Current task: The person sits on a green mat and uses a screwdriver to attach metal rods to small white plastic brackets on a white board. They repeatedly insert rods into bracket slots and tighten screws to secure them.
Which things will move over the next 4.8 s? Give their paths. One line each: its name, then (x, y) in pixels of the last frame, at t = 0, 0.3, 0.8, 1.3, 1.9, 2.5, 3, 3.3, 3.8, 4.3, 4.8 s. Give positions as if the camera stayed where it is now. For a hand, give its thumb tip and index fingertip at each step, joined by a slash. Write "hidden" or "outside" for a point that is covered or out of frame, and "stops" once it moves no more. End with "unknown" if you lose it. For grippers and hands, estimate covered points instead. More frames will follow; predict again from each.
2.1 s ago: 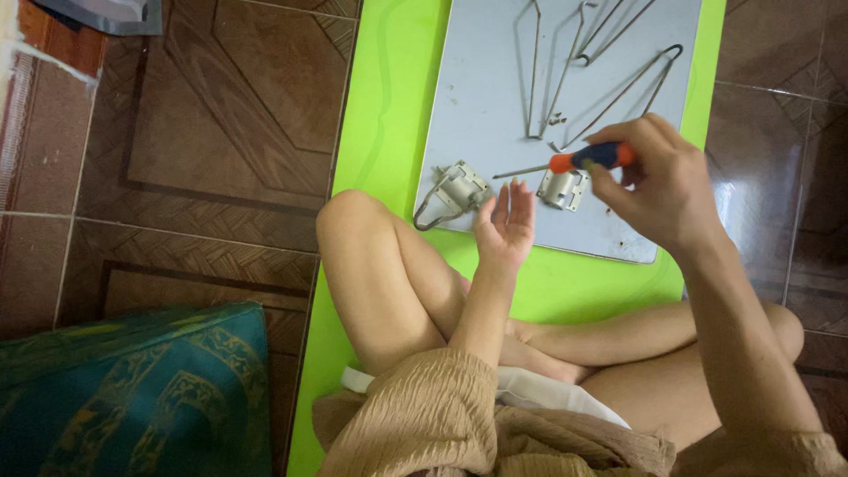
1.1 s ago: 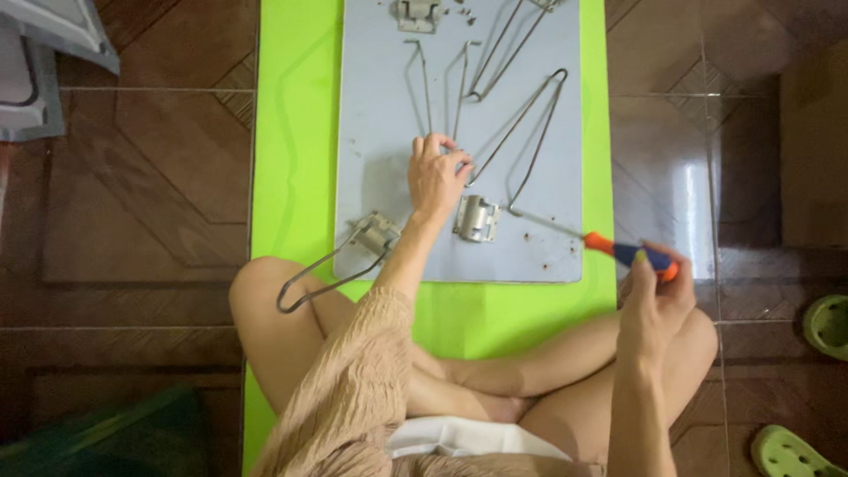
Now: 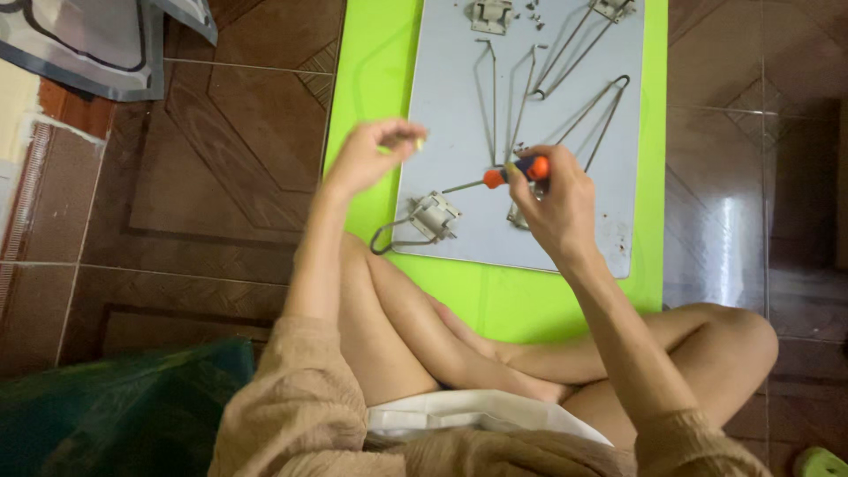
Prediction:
orange and blue screwdriver: (496, 178) (472, 170) (470, 168) (470, 170) (464, 167) (467, 169) (472, 173) (466, 168) (477, 168) (463, 161) (458, 162)
left hand: (422, 148)/(433, 131) (465, 187)/(473, 171) (466, 180)/(471, 169) (466, 186)/(467, 175) (469, 190)/(466, 172) (468, 194)/(453, 185) (462, 194)/(458, 183) (463, 194)/(449, 184) (456, 191)/(456, 182) (455, 189)/(454, 182) (461, 192)/(440, 184)
right hand: (513, 169)/(529, 158) (480, 151)/(500, 145) (478, 147)/(499, 142) (488, 168)/(487, 147) (480, 163)/(470, 155) (472, 158)/(475, 145) (470, 157)/(496, 142) (470, 168)/(479, 154) (469, 144)/(504, 142) (472, 161)/(470, 150) (450, 143)/(495, 140)

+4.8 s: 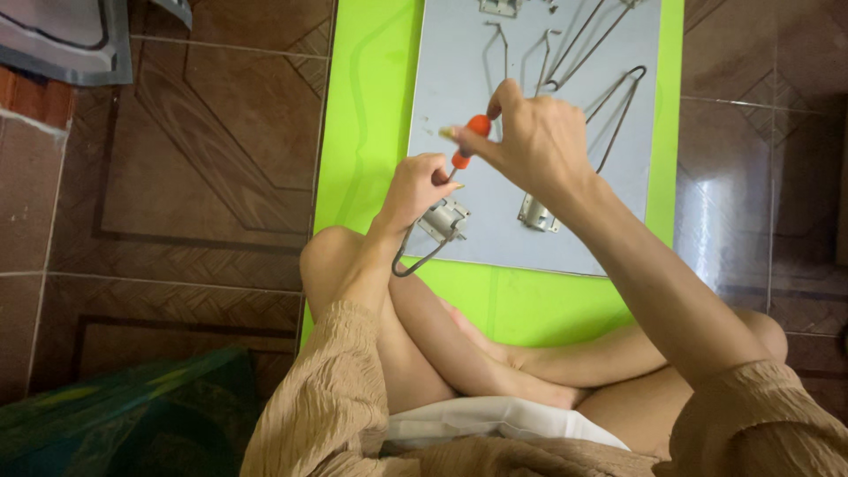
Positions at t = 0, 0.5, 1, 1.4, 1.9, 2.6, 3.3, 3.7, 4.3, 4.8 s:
orange and blue screwdriver: (462, 158) (475, 155) (486, 175) (467, 175) (475, 171) (477, 188) (466, 164) (477, 179) (500, 174) (535, 258)
left hand: (459, 187)/(437, 178) (449, 190)/(455, 176) (458, 199)/(446, 188) (440, 209)/(390, 162) (443, 208)/(397, 162) (441, 213)/(395, 164) (441, 210)/(396, 164) (441, 210)/(395, 164) (436, 214)/(396, 170) (452, 207)/(440, 198)
right hand: (454, 137)/(502, 133) (494, 145)/(483, 135) (480, 167)/(508, 161) (465, 180)/(471, 156) (472, 157)/(494, 151) (517, 131)/(509, 183) (480, 159)/(466, 131) (487, 145)/(492, 151) (519, 119)/(511, 144) (468, 248)/(481, 236)

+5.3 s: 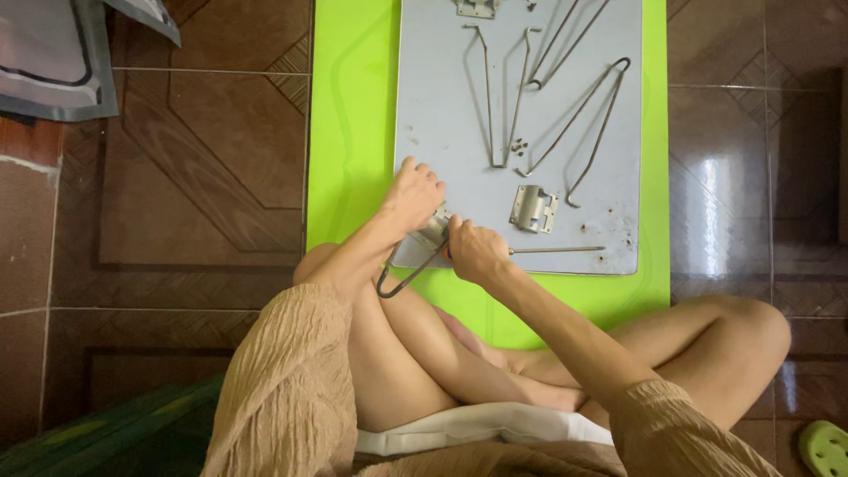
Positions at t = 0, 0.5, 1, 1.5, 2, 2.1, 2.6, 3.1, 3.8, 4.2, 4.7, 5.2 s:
orange and blue screwdriver: (514, 250) (510, 251) (510, 251) (495, 240) (502, 237) (499, 235) (512, 127) (491, 162) (489, 172) stops
left hand: (424, 210)/(427, 196) (428, 196)/(427, 194) (429, 197)/(429, 193) (428, 201)/(429, 196) (429, 204)/(426, 201) (431, 202)/(426, 203) (446, 174)/(449, 145) (470, 184)/(480, 173) (460, 193)/(464, 179) (460, 199)/(463, 185) (451, 201)/(456, 190) (449, 202)/(451, 188)
right hand: (456, 251)/(463, 234) (453, 253)/(460, 234) (448, 252)/(459, 232) (454, 245)/(454, 229) (461, 262)/(457, 235) (462, 257)/(456, 232) (480, 120)/(505, 133) (517, 114)/(501, 142) (512, 134)/(524, 146) (505, 173)/(511, 141) (507, 181)/(514, 153) (514, 174)/(519, 154)

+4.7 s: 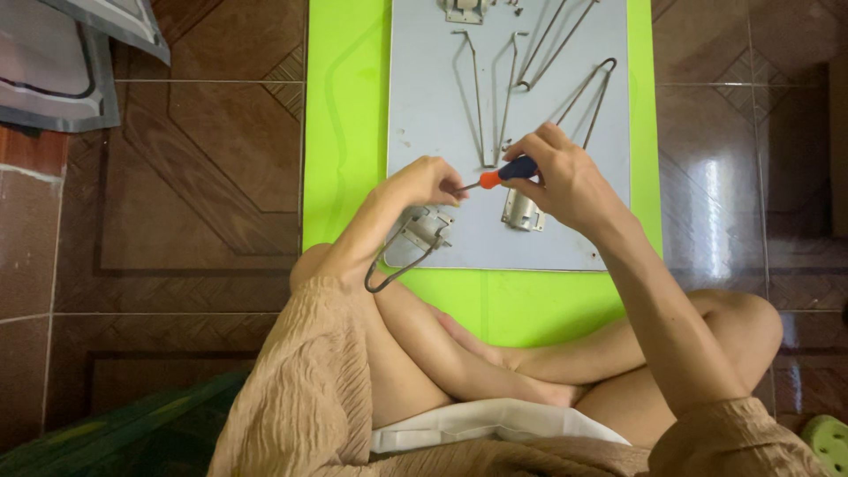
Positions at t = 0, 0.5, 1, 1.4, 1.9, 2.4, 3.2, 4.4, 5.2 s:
orange and blue screwdriver: (492, 179) (495, 175) (497, 182) (505, 173) (552, 162) (618, 171) (582, 189) (541, 211) (543, 192)
V-shaped metal wire leg: (392, 265) (392, 265) (392, 265) (392, 265) (392, 265) (392, 265) (392, 265) (438, 161) (476, 122)
small dark screw: hidden hidden hidden (422, 203) (439, 182) hidden hidden hidden hidden
left hand: (455, 205)/(460, 195) (453, 207)/(455, 193) (454, 213)/(448, 192) (416, 208)/(428, 191) (435, 183)/(437, 174) (500, 138)/(506, 138) (355, 68)/(362, 56) (433, 204)/(406, 183) (421, 153)/(410, 134)
right hand: (507, 182)/(513, 155) (514, 176)/(518, 156) (512, 164)/(526, 154) (531, 164)/(539, 147) (595, 155)/(599, 142) (659, 181)/(667, 175) (616, 215)/(589, 216) (577, 226)/(561, 233) (589, 200)/(574, 207)

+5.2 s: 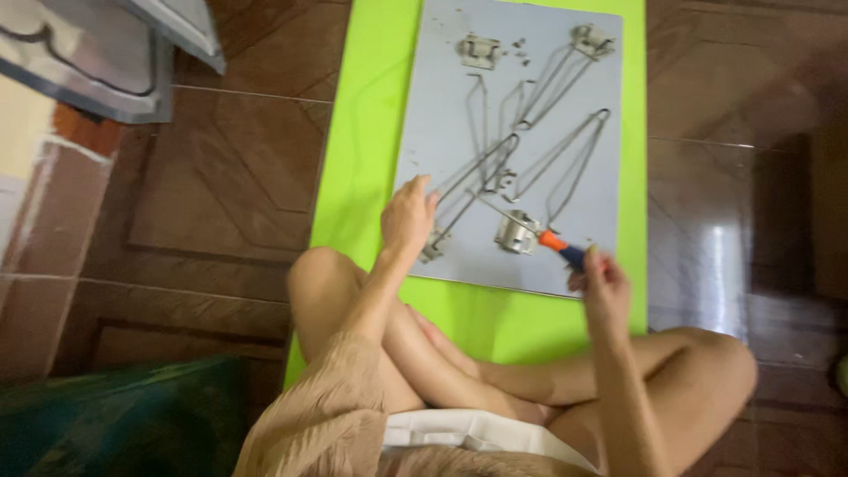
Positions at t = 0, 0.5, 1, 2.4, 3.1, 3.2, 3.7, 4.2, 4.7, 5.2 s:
orange and blue screwdriver: (549, 240) (428, 210) (418, 208) (418, 215) (416, 219) (416, 216) (397, 236) (416, 224) (423, 216) (434, 216)
left hand: (435, 195)/(426, 177) (429, 237)/(430, 217) (425, 230)/(425, 221) (424, 231)/(424, 225) (425, 236)/(421, 226) (425, 239)/(423, 228) (425, 242)/(415, 227) (441, 221)/(429, 220) (436, 223)/(435, 204) (450, 211)/(437, 211)
right hand: (593, 252)/(579, 257) (415, 187)/(438, 184) (403, 185)/(427, 190) (402, 198)/(425, 195) (407, 234)/(417, 215) (394, 229)/(424, 209) (392, 242)/(397, 226) (401, 205)/(449, 207) (431, 217)/(430, 210) (438, 205)/(452, 213)

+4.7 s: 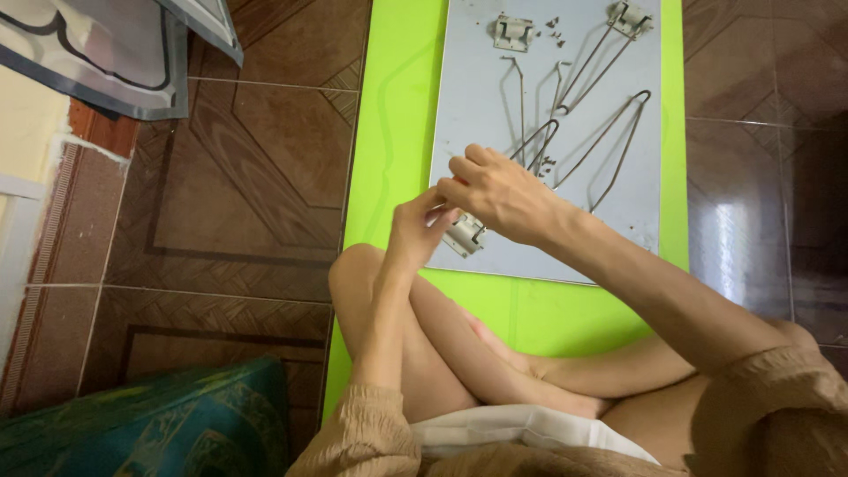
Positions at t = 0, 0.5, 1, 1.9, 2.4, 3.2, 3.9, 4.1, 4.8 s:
orange and blue screwdriver: (450, 203) (458, 204) (438, 204) (444, 204) (449, 195) (444, 186) (452, 201) (445, 190) (448, 205)
left hand: (459, 210)/(457, 191) (473, 198)/(461, 198) (456, 214)/(442, 202) (453, 207)/(437, 197) (457, 202)/(450, 178) (458, 209)/(454, 196) (466, 204)/(451, 190) (454, 207)/(447, 192) (454, 212)/(452, 194)
right hand: (459, 204)/(458, 197) (462, 192)/(475, 200) (446, 214)/(440, 200) (446, 207)/(443, 195) (456, 190)/(456, 179) (433, 194)/(456, 181) (454, 193)/(461, 177) (454, 207)/(439, 196) (446, 206)/(444, 191)

